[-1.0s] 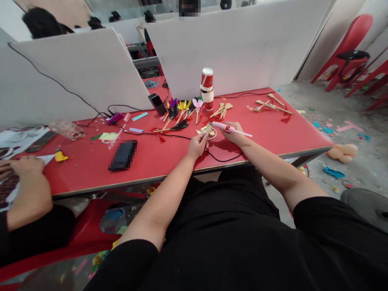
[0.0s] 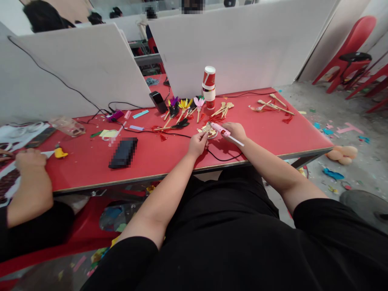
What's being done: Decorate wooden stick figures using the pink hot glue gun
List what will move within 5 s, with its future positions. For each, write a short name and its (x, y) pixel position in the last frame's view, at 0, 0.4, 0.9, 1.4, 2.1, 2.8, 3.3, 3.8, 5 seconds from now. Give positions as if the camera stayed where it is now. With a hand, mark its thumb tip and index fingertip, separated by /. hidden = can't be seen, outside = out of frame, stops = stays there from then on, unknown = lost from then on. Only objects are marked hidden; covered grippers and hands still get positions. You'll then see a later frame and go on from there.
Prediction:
pink hot glue gun: (221, 130) (221, 131) (223, 130) (227, 124) stops
right hand: (222, 134)/(223, 133) (222, 135)/(224, 135) (221, 133)/(223, 136) (218, 127)/(216, 124) unknown

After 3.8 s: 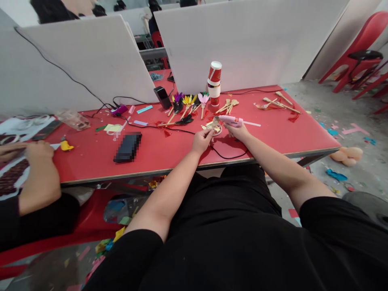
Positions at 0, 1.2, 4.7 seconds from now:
left hand: (215, 130)/(217, 132) (215, 129)/(216, 134) (215, 130)/(207, 141)
right hand: (221, 124)/(220, 120) (219, 126)/(223, 127) (219, 129)/(222, 132)

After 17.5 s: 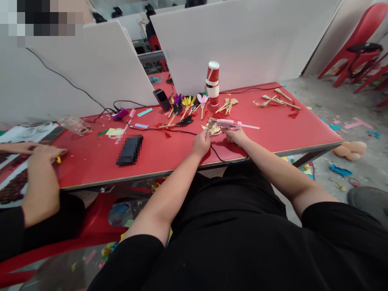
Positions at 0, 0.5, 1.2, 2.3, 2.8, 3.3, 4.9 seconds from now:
pink hot glue gun: (229, 124) (231, 124) (231, 123) (232, 125) (226, 109) (227, 112) (225, 120)
wooden stick figure: (210, 124) (213, 126) (213, 125) (212, 125) (210, 119) (207, 113) (209, 112)
right hand: (218, 130)/(226, 133) (219, 128)/(228, 132) (218, 128)/(225, 132) (220, 128)/(222, 128) (214, 112)/(222, 117) (218, 114)/(217, 114) (217, 122)/(220, 124)

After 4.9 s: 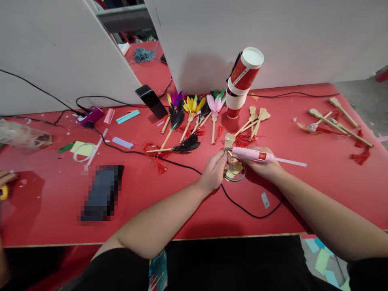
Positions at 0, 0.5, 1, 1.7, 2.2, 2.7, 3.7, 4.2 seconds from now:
pink hot glue gun: (252, 155) (254, 154) (251, 153) (252, 151) (256, 152) (255, 152) (259, 151) (253, 153)
right hand: (239, 157)/(242, 160) (239, 156)/(249, 162) (238, 154)/(246, 158) (237, 153)/(243, 155) (240, 158)/(240, 154) (242, 152)/(254, 161) (244, 151)/(244, 153) (244, 154)/(251, 159)

